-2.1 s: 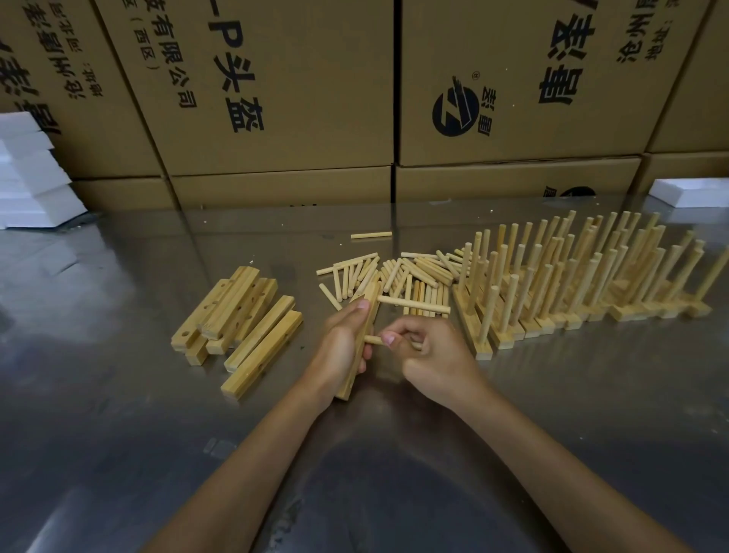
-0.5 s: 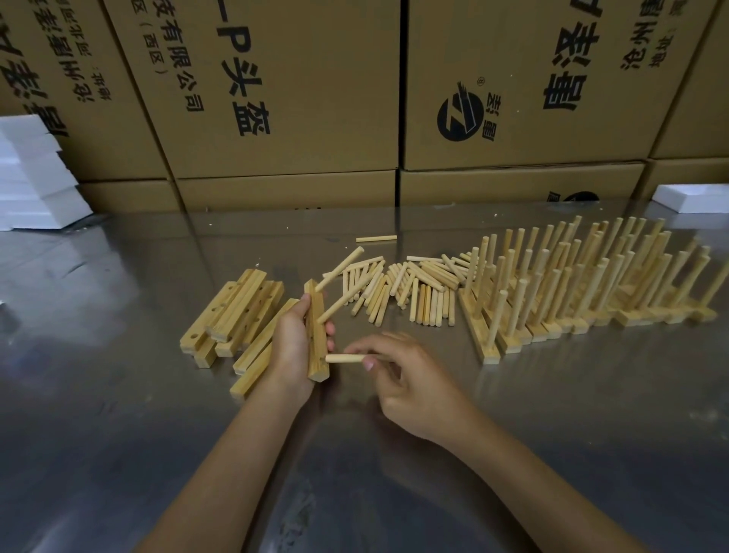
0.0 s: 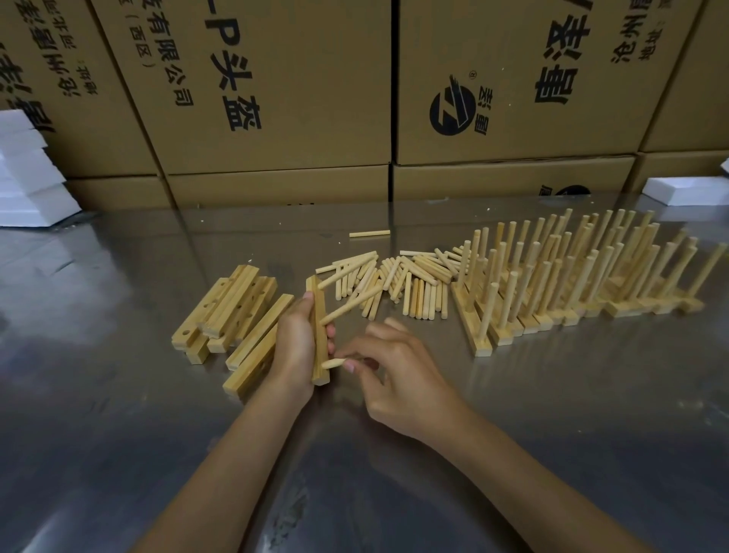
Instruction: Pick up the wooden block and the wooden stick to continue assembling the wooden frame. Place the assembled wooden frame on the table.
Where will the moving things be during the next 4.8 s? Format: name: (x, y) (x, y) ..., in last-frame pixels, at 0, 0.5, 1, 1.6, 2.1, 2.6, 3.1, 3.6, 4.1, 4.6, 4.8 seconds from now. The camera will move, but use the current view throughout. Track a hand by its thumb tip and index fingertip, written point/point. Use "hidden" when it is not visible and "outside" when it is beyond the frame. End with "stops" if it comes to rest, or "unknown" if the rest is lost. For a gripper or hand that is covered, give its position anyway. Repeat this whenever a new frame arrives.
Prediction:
wooden block with holes: (318, 331) (318, 332) (314, 322) (405, 347) (512, 368) (551, 340) stops
wooden block with holes: (253, 363) (253, 363) (253, 363) (253, 363) (253, 363) (253, 363) (253, 363) (238, 383) (319, 327) (322, 352) (330, 352)
thin wooden stick: (352, 304) (356, 311) (345, 286) (418, 307) (521, 333) (568, 308) stops
thin wooden stick: (342, 363) (346, 364) (368, 321) (472, 314) (574, 331) (607, 298) stops
thin wooden stick: hidden hidden hidden hidden hidden hidden hidden hidden (405, 298) (408, 323) (407, 332)
left hand: (309, 294)/(334, 299) (308, 294)/(330, 307) (296, 288)/(324, 291) (382, 346)/(377, 341) (481, 378)/(461, 354) (528, 355)/(496, 341) (365, 314)/(361, 296) (304, 328)/(302, 310) (329, 305)/(336, 294) (327, 302)/(344, 301) (337, 303)/(355, 307)
right hand: (348, 358)/(333, 356) (351, 362)/(333, 361) (343, 338)/(361, 349) (450, 355)/(452, 363) (570, 385)/(577, 397) (529, 373)/(537, 401) (451, 375)/(474, 401) (392, 312)/(393, 298) (417, 304)/(422, 297) (415, 331)/(412, 324) (415, 334)/(416, 326)

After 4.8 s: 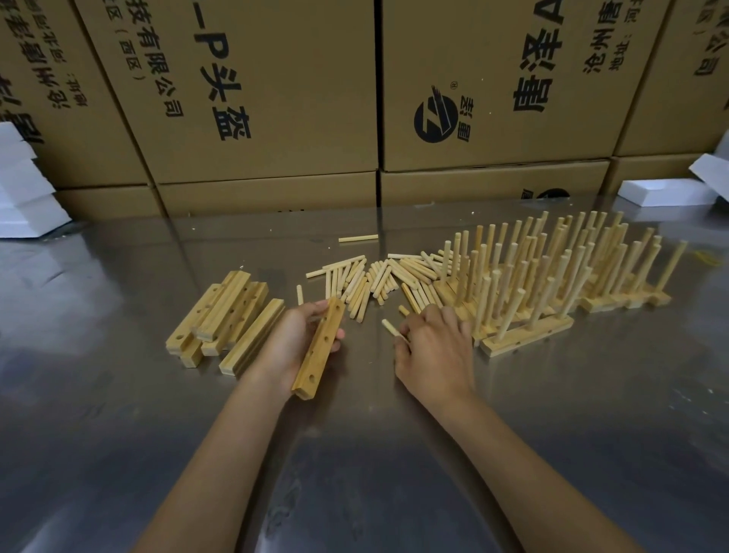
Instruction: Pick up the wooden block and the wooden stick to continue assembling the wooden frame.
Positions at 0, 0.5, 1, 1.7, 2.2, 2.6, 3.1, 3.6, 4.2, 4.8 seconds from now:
wooden block with holes: (319, 349) (339, 343) (361, 351) (312, 340) (318, 344) (323, 345) (340, 348) (329, 346) (332, 350) (325, 352)
thin wooden stick: (394, 332) (373, 313) (382, 324) (323, 277) (340, 279) (351, 280) (359, 286) (351, 278) (362, 282) (347, 285)
thin wooden stick: hidden hidden hidden (411, 313) (398, 319) (343, 336) (373, 321) (364, 297) (370, 317) (336, 313)
left hand: (327, 306)/(344, 308) (355, 305)/(368, 297) (372, 311)/(386, 296) (326, 308)/(349, 307) (324, 309)/(351, 309) (329, 305)/(357, 308) (349, 308)/(377, 312) (340, 308)/(362, 309) (345, 310)/(374, 314) (336, 317)/(369, 319)
right hand: (402, 333)/(403, 326) (382, 317)/(368, 305) (391, 324)/(380, 329) (418, 319)/(412, 306) (413, 326)/(410, 327) (358, 337)/(339, 320) (349, 322)/(348, 327) (361, 309)/(353, 313) (355, 314)/(349, 320) (323, 318)/(331, 337)

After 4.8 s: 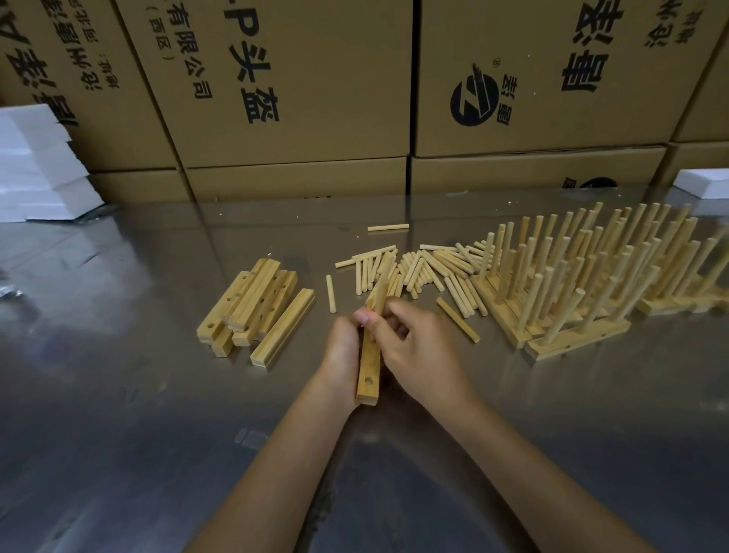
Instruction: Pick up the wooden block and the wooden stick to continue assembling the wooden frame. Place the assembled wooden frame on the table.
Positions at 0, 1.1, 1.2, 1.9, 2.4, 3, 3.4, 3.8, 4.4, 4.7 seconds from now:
wooden block with holes: (370, 353) (354, 338) (355, 341) (357, 349) (356, 333) (357, 280) (322, 291) (327, 268) stops
wooden block with holes: (282, 327) (282, 327) (282, 327) (282, 327) (282, 327) (282, 327) (282, 327) (264, 347) (343, 317) (353, 331)
thin wooden stick: (384, 277) (358, 262) (358, 263) (364, 273) (351, 264) (353, 228) (313, 236) (319, 227) stops
thin wooden stick: (374, 308) (355, 295) (356, 296) (362, 298) (358, 290) (367, 246) (316, 258) (322, 241) stops
thin wooden stick: (458, 319) (388, 325) (378, 332) (367, 339) (370, 327) (384, 267) (319, 276) (326, 258) stops
left hand: (370, 311)/(407, 315) (349, 304)/(376, 297) (353, 304)/(378, 298) (357, 308)/(379, 310) (341, 296)/(367, 296) (308, 288)/(314, 272) (292, 291)/(294, 270) (305, 292)/(306, 270) (345, 326)/(343, 310) (356, 301)/(354, 274)
right hand: (360, 313)/(368, 332) (393, 302)/(392, 305) (378, 311)/(380, 312) (357, 330)/(350, 327) (346, 366)/(354, 345) (364, 307)/(382, 318) (317, 295)/(334, 309) (319, 285)/(344, 287) (375, 334)/(365, 335) (438, 322)/(430, 298)

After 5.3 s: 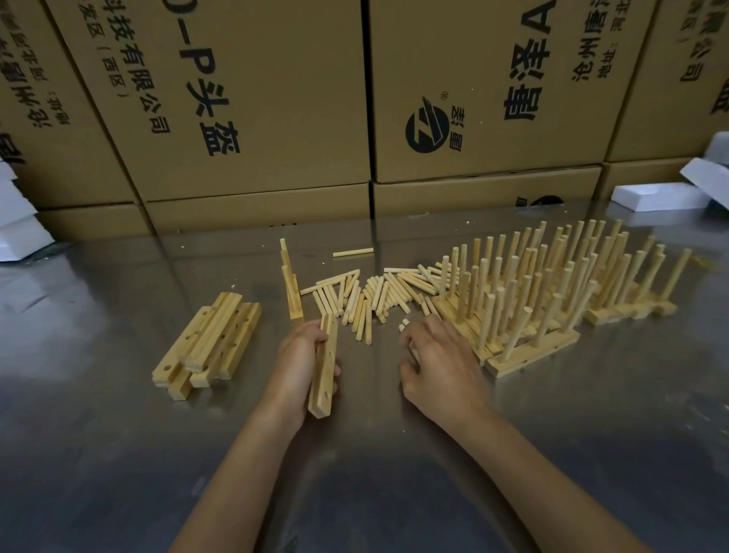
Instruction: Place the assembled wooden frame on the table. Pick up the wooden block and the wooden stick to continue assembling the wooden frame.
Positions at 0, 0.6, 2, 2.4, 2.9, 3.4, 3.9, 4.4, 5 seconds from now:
wooden block with holes: (323, 365) (332, 364) (349, 373) (317, 365) (319, 363) (341, 363) (351, 368) (335, 363) (312, 361)
thin wooden stick: (409, 344) (388, 354) (397, 334) (359, 311) (362, 311) (391, 316) (401, 322) (376, 310) (344, 305)
thin wooden stick: hidden (405, 334) hidden (413, 338) (388, 362) (376, 359) (383, 364) (377, 347) (350, 334)
left hand: (318, 332)/(328, 320) (336, 325)/(356, 326) (362, 330)/(377, 310) (317, 322)/(328, 306) (321, 322)/(331, 308) (348, 324)/(359, 309) (356, 328)/(363, 306) (333, 323)/(342, 304) (308, 327)/(315, 313)
right hand: (407, 356)/(400, 344) (399, 353)/(398, 352) (400, 334)/(389, 324) (411, 351)/(413, 338) (393, 360)/(388, 363) (370, 359)/(361, 359) (377, 359)/(372, 369) (366, 350)/(376, 321) (407, 344)/(419, 342)

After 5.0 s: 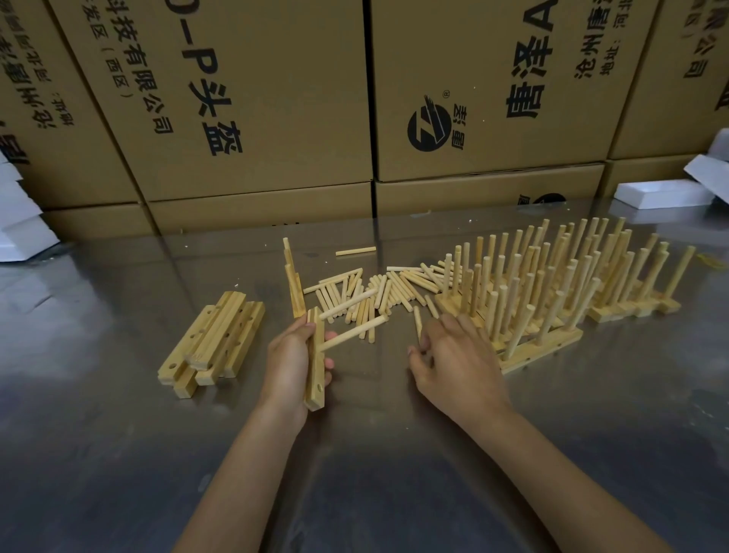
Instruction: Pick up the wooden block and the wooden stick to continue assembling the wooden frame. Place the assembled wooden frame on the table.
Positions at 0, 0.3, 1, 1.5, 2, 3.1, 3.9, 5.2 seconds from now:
wooden block with holes: (316, 359) (317, 361) (312, 359) (324, 364) (324, 358) (305, 339) (284, 297) (284, 297)
wooden block with holes: (218, 330) (218, 330) (218, 330) (218, 330) (218, 330) (218, 330) (218, 330) (316, 339)
thin wooden stick: (347, 303) (350, 305) (340, 300) (357, 308) (341, 293) (292, 296) (278, 263) hidden
thin wooden stick: (353, 333) (355, 333) (344, 325) (363, 341) (347, 319) (298, 314) (282, 277) hidden
thin wooden stick: (418, 323) (414, 330) (345, 378) (344, 393) (353, 358) (301, 330) (278, 286) (278, 286)
left hand: (312, 326)/(319, 311) (315, 328)/(323, 315) (311, 327)/(324, 317) (318, 327)/(324, 308) (315, 326)/(333, 314) (290, 331)/(294, 329) (300, 334)/(292, 315) (309, 322)/(322, 304)
right hand: (411, 342)/(422, 340) (415, 344)/(415, 338) (364, 378)/(341, 378) (356, 389)/(337, 390) (332, 386)/(347, 365) (321, 356)/(310, 339) (330, 326)/(326, 312) (375, 355)/(375, 351)

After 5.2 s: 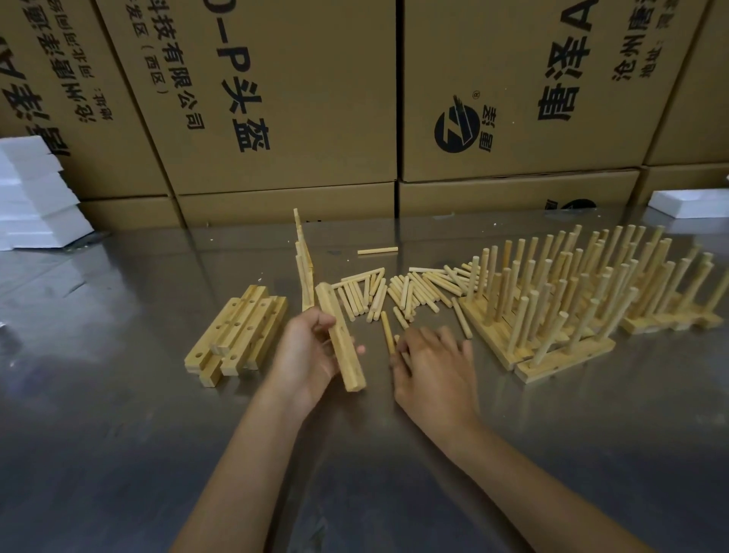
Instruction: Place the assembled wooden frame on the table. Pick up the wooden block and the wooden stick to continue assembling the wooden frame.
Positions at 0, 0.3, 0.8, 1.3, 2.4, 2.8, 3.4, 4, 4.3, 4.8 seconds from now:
wooden block with holes: (341, 336) (343, 358) (363, 368) (370, 373) (329, 352) (339, 353) (366, 368) (316, 350) stops
thin wooden stick: (402, 320) (404, 330) (405, 330) (411, 336) (368, 292) (379, 287) (421, 316) (347, 286) (346, 287) (333, 278)
thin wooden stick: hidden hidden hidden hidden (425, 326) (386, 334) (390, 361) (353, 324) (353, 320) (341, 310)
thin wooden stick: (387, 332) (394, 336) (394, 336) (394, 336) (394, 336) (394, 336) (394, 336) (394, 336) (397, 341) (354, 361)
left hand: (333, 318)/(347, 302) (346, 307)/(375, 327) (384, 317)/(402, 307) (396, 321)/(413, 304) (333, 307)/(348, 314) (346, 306)/(362, 315) (376, 314)/(389, 316) (312, 305)/(330, 315) (313, 305)/(330, 319) (308, 306)/(323, 306)
right hand: (398, 355)/(398, 351) (421, 342)/(402, 316) (415, 333)/(397, 329) (420, 338)/(407, 341) (442, 321)/(447, 321) (384, 344)/(379, 338) (392, 360)/(382, 367) (416, 331)/(401, 320) (395, 353)/(403, 358) (372, 364)/(351, 360)

